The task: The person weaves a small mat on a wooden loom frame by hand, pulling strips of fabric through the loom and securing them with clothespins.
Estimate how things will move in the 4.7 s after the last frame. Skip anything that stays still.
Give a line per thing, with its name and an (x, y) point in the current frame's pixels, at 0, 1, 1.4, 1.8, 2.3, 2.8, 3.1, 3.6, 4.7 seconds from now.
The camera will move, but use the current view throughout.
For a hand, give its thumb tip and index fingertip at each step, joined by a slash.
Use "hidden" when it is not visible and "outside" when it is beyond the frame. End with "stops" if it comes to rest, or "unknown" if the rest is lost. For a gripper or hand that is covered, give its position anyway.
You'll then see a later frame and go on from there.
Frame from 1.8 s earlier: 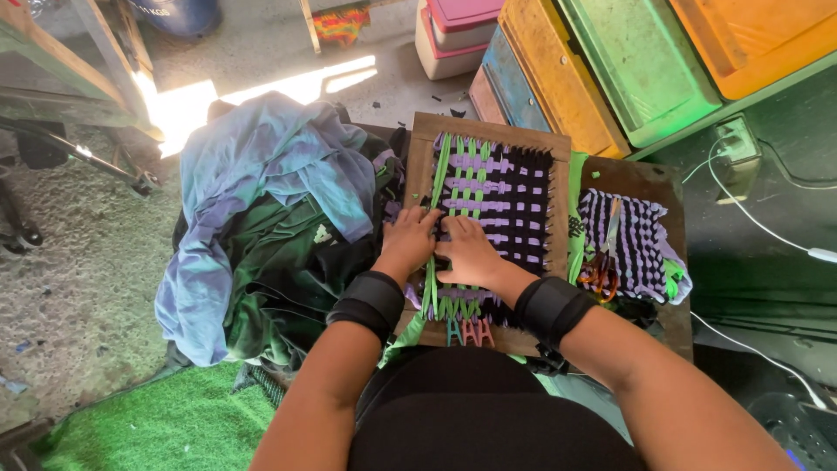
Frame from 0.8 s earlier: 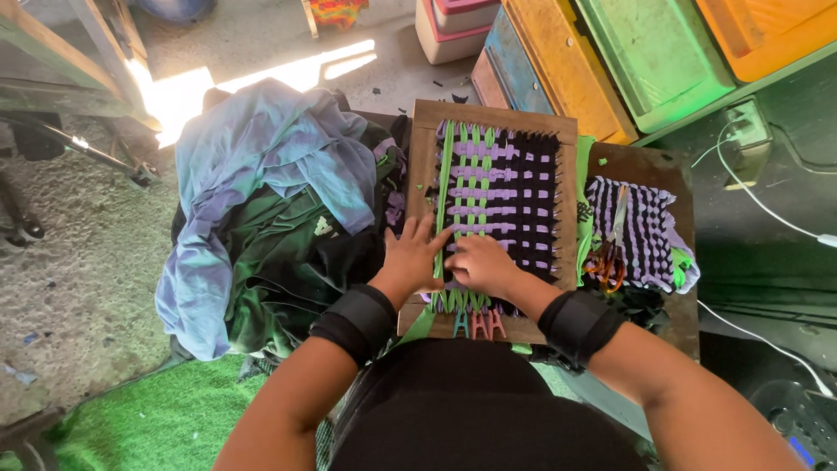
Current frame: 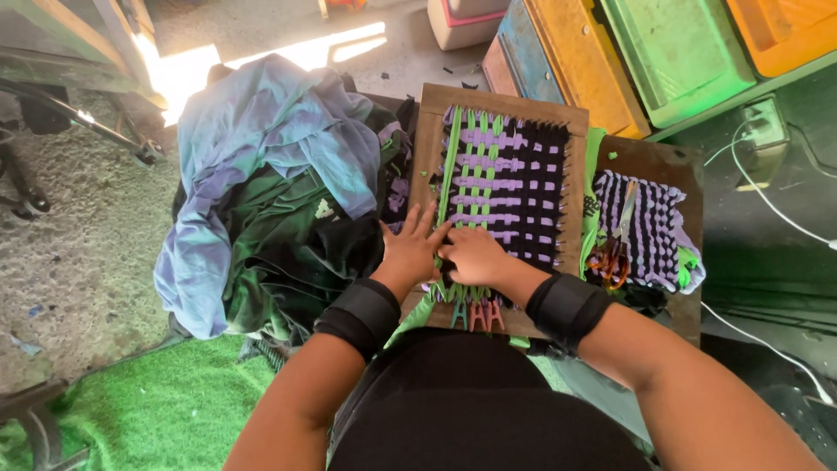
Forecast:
wooden loom with woven mat: (497, 212) (489, 217) (491, 218) (492, 219) (490, 220) (488, 224) stops
left hand: (435, 279)/(450, 222) (452, 284)/(440, 263) (438, 269)/(436, 244) (447, 255)/(440, 244) (446, 245)/(439, 221) (446, 238)/(440, 210) (453, 228)/(443, 203) (447, 210)/(435, 189) (458, 188)/(454, 178)
right hand: (453, 276)/(444, 256) (544, 248)/(557, 240) (542, 252)/(554, 247) (546, 249)/(554, 245) (543, 251)/(551, 251) (540, 254)/(550, 252) (538, 252)/(549, 251) (539, 255)/(549, 237) (534, 255)/(544, 251)

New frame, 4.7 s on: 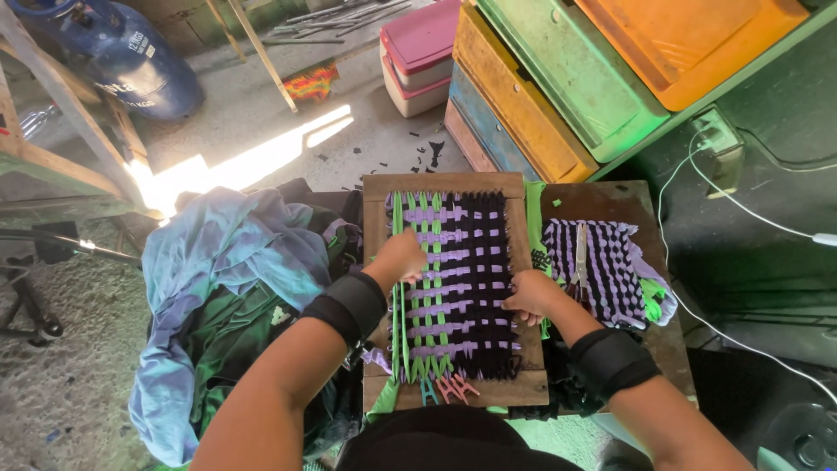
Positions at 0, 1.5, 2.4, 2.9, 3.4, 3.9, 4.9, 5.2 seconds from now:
wooden loom with woven mat: (451, 285) (457, 263) stops
pink clothespin: (466, 387) (470, 372) (467, 394) (406, 385) stops
left hand: (418, 254)/(415, 242) (400, 379)/(415, 354) (382, 384)/(393, 365) stops
right hand: (504, 307)/(514, 300) (472, 399)/(497, 386) (468, 413)/(482, 412) (400, 398)/(417, 395) (432, 397)/(455, 391) (418, 395)/(443, 390) (445, 390)/(472, 389) (455, 410)/(471, 406)

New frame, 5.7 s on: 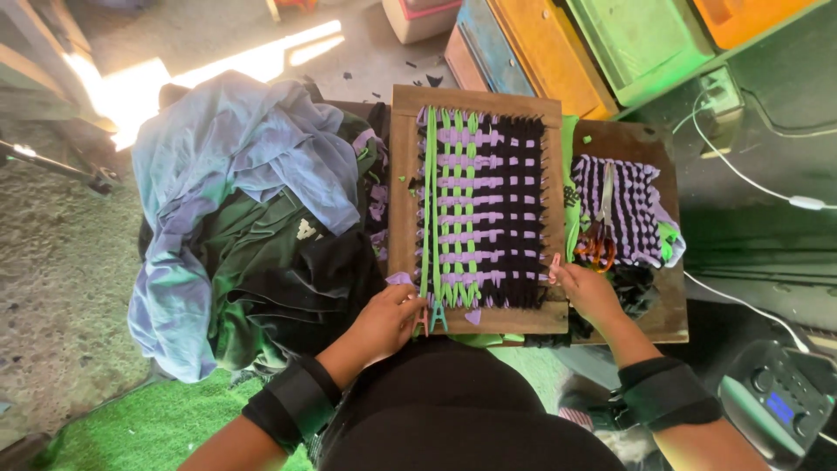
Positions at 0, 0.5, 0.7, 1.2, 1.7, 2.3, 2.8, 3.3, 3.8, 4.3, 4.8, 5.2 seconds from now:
wooden loom with woven mat: (477, 209) (482, 217) (481, 223) (485, 226) (485, 226) (485, 226) (485, 226) (485, 226) (485, 226) (478, 218) (478, 210) (478, 210)
green fabric strip: (430, 204) (430, 204) (430, 204) (430, 204) (430, 204) (430, 204) (430, 204) (447, 215) (443, 205) (446, 192) (427, 279) (444, 296)
pink clothespin: (555, 270) (554, 278) (556, 280) (552, 288) (556, 287) (567, 269) (557, 256) stops
left hand: (414, 322)/(426, 303) (416, 311)/(423, 297) (421, 301)/(429, 279) (420, 301)/(435, 266) (422, 321)/(455, 284) (429, 327)/(451, 289) (436, 323)/(455, 292) (448, 317)/(458, 288) (440, 316)/(459, 288) (427, 280)/(410, 260) (445, 314)/(424, 311) (421, 311)/(431, 279)
right hand: (553, 269)/(556, 277) (557, 262)/(557, 269) (553, 267)/(559, 264) (556, 294)/(551, 267) (561, 290)/(557, 282) (569, 264)/(566, 266) (518, 160)/(513, 158) (444, 123)/(441, 126) (434, 99)/(436, 94) (458, 94)/(451, 89) (440, 264)/(420, 265) (445, 274)/(430, 272)

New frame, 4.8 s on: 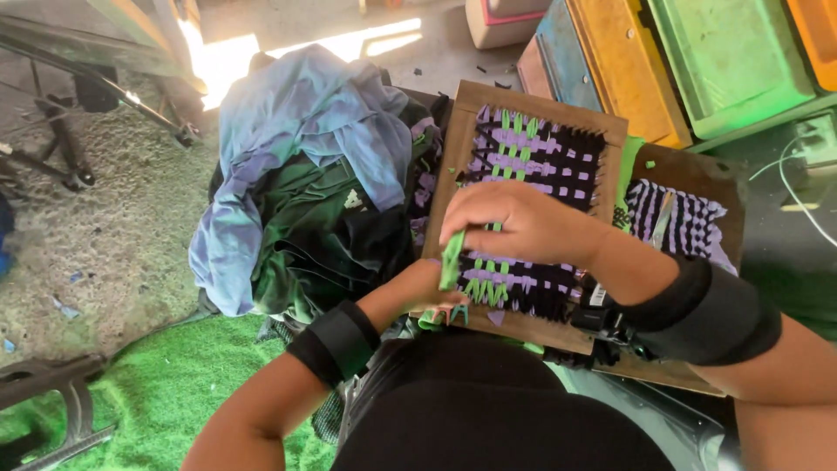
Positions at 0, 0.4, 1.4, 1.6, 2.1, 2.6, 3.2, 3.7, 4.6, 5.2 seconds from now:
green fabric strip: (451, 262) (464, 288) (465, 307) (464, 306) (462, 309) (463, 312) (455, 288) (451, 289) (453, 300) (447, 306)
left hand: (463, 306)/(443, 299) (440, 299)/(455, 270) (437, 315)/(453, 287) (436, 322)/(448, 296) (431, 318)/(444, 298) (436, 317)/(443, 302) (445, 287)/(436, 320) (447, 302)/(437, 320) (436, 325)/(447, 289) (428, 325)/(446, 297)
right hand: (467, 244)/(447, 241) (470, 264)/(456, 260) (463, 289)/(462, 281) (460, 280)/(455, 276) (456, 278)/(460, 274) (452, 280)/(461, 279) (458, 273)/(459, 275) (459, 273)/(457, 273) (456, 275)/(457, 280) (452, 286)/(458, 275)

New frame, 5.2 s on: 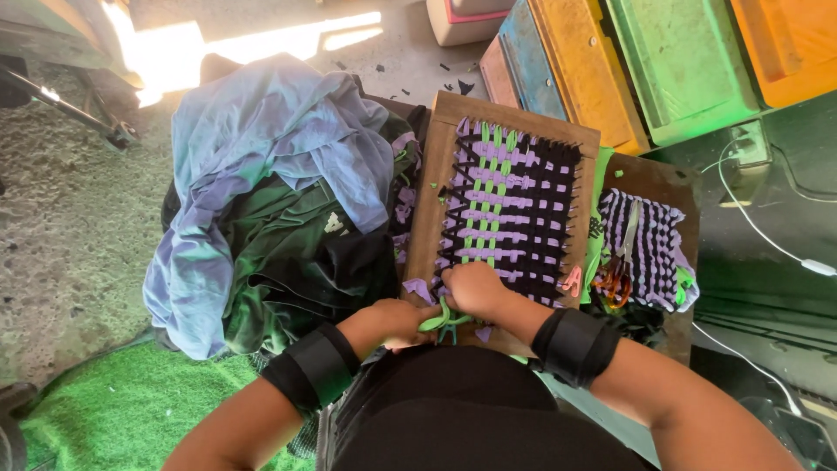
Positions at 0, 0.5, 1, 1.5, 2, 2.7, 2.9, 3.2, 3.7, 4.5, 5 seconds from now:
green fabric strip: (445, 317) (443, 313) (446, 310) (448, 314) (443, 314) (448, 307) (446, 309) (454, 289) (489, 223) (470, 223) (459, 211)
left hand: (432, 340)/(446, 309) (430, 339)/(444, 305) (428, 339)/(443, 300) (423, 342)/(446, 301) (422, 342)/(442, 296) (420, 339)/(444, 291) (421, 337)/(445, 291) (438, 326)/(441, 294) (435, 335)/(442, 292) (476, 247)/(467, 245) (472, 229)/(462, 223)
right hand: (451, 297)/(457, 286) (452, 293)/(454, 289) (455, 296)/(444, 285) (455, 301)/(448, 292) (448, 291)/(456, 286) (457, 288)/(449, 283) (455, 282)/(454, 278) (462, 253)/(470, 255) (504, 155)/(513, 145) (503, 202)/(482, 189) (462, 261)/(459, 258)

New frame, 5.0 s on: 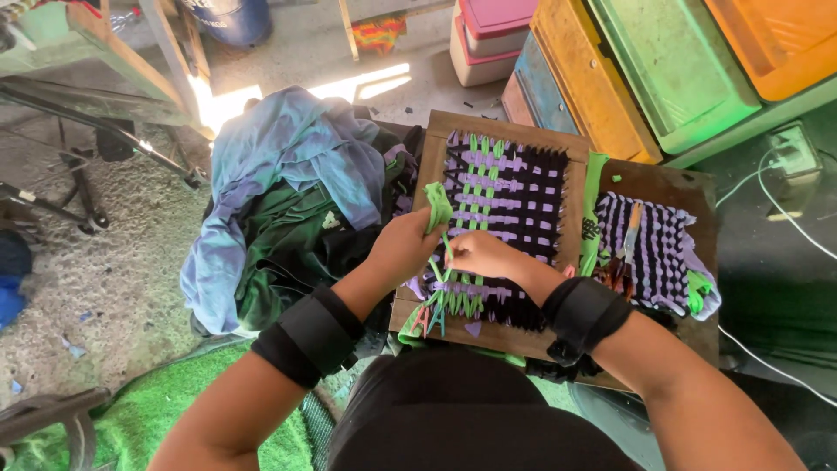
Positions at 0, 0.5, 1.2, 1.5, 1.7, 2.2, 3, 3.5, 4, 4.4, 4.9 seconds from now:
green fabric strip: (438, 216) (465, 241) (449, 246) (447, 299) (447, 318) (445, 316) (452, 315) (444, 313) stops
left hand: (443, 227)/(436, 224) (457, 218)/(459, 184) (457, 280)/(433, 282) (445, 299)/(442, 291) (425, 317)/(437, 290) (430, 327)/(440, 290) (420, 325)/(432, 294) (431, 289)/(430, 291) (428, 281)/(418, 277) (432, 274)/(427, 273) (435, 275)/(430, 270)
right hand: (449, 266)/(448, 263) (478, 210)/(468, 199) (456, 222)/(448, 215) (455, 292)/(441, 290) (461, 292)/(450, 292) (446, 287)/(445, 280) (446, 285)/(452, 280) (444, 291)/(444, 279) (448, 285)/(448, 278) stops

